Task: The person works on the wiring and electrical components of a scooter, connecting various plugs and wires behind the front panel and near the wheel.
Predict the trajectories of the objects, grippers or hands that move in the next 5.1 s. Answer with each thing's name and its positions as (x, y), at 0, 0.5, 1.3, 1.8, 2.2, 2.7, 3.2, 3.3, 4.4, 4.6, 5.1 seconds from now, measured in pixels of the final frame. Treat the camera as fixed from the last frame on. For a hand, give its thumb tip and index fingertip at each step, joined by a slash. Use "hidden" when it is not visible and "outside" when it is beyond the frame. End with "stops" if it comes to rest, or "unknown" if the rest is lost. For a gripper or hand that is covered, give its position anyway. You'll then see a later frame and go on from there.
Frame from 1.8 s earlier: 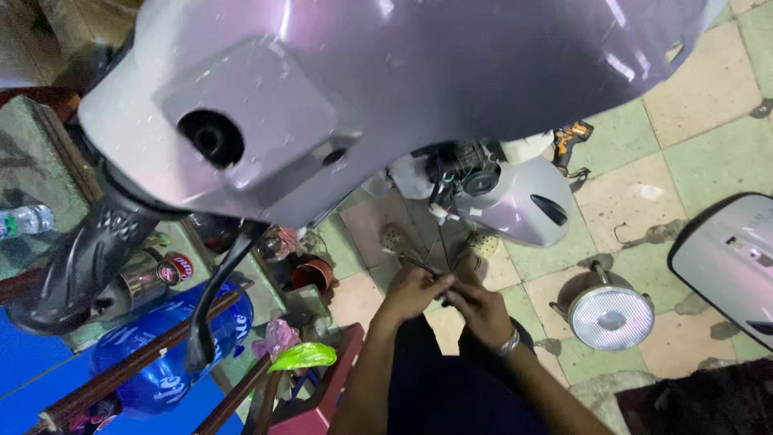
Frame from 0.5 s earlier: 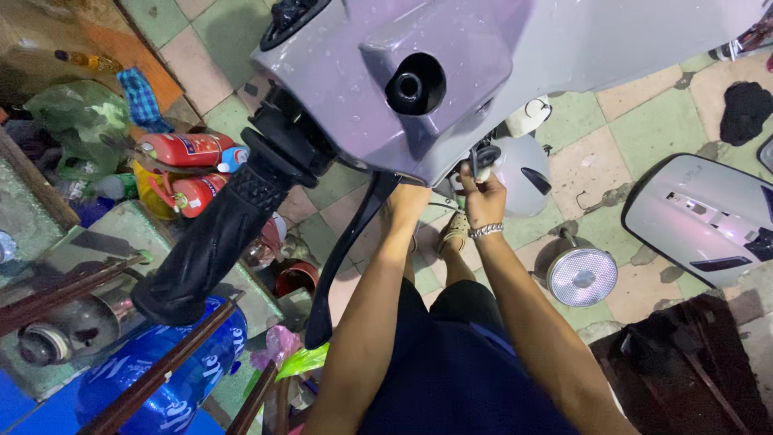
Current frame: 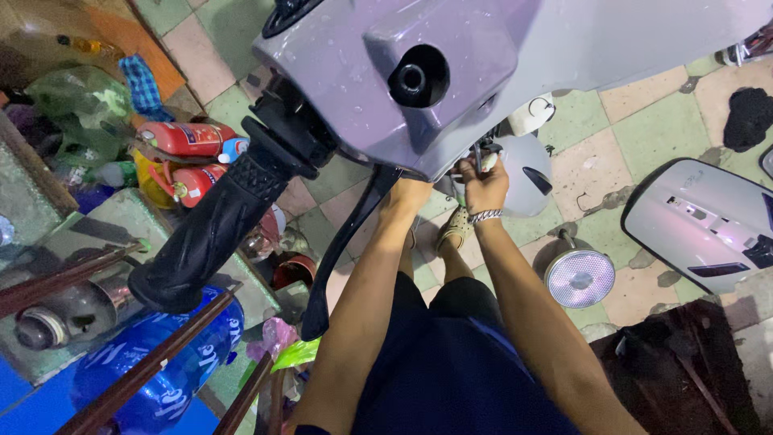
left hand: (436, 169)/(425, 157) (433, 165)/(433, 158) (438, 174)/(431, 169) (433, 175)/(433, 167) (446, 181)/(440, 170) (460, 143)/(455, 137) (444, 147)/(440, 145) (445, 143)/(441, 141) (438, 132)/(437, 119) (437, 126)/(438, 115) (454, 131)/(436, 107)
right hand: (462, 163)/(469, 159) (463, 166)/(465, 168) (483, 169)/(484, 163) (436, 201)/(451, 173) (450, 190)/(440, 181) (452, 185)/(443, 173) (440, 188)/(435, 180) (446, 201)/(445, 185) (466, 160)/(469, 155) (475, 147)/(473, 146) (470, 158)/(469, 134)

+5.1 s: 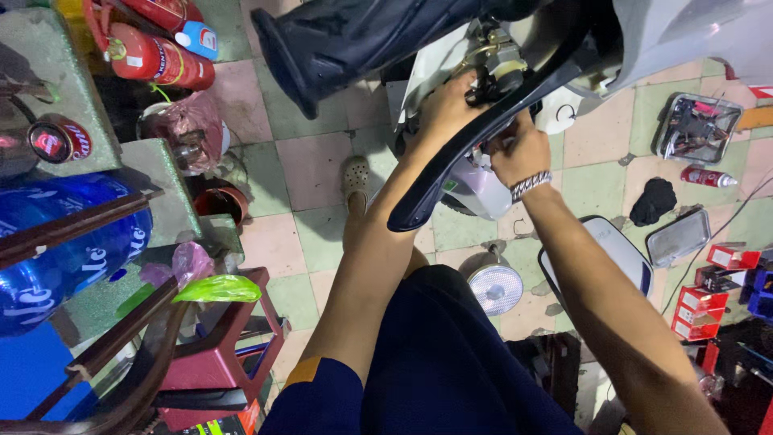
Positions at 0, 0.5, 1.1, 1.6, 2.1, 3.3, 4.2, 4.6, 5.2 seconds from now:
thin black electrical cable: hidden hidden hidden (481, 140) (493, 144) (583, 197) (546, 180) (552, 108) (543, 92)
left hand: (497, 103)/(485, 73) (478, 106)/(482, 85) (482, 79)/(474, 59) (489, 93)/(486, 90) (487, 134)/(497, 125) (574, 187)/(584, 162) (529, 200)/(534, 177) (548, 100)/(545, 83) (525, 65)/(523, 56)
right hand: (502, 136)/(511, 112) (478, 132)/(493, 139) (492, 125)/(492, 128) (492, 154)/(517, 107) (528, 122)/(500, 132) (597, 216)/(576, 214) (551, 123)/(545, 107) (541, 105)/(533, 88) (546, 99)/(549, 81)

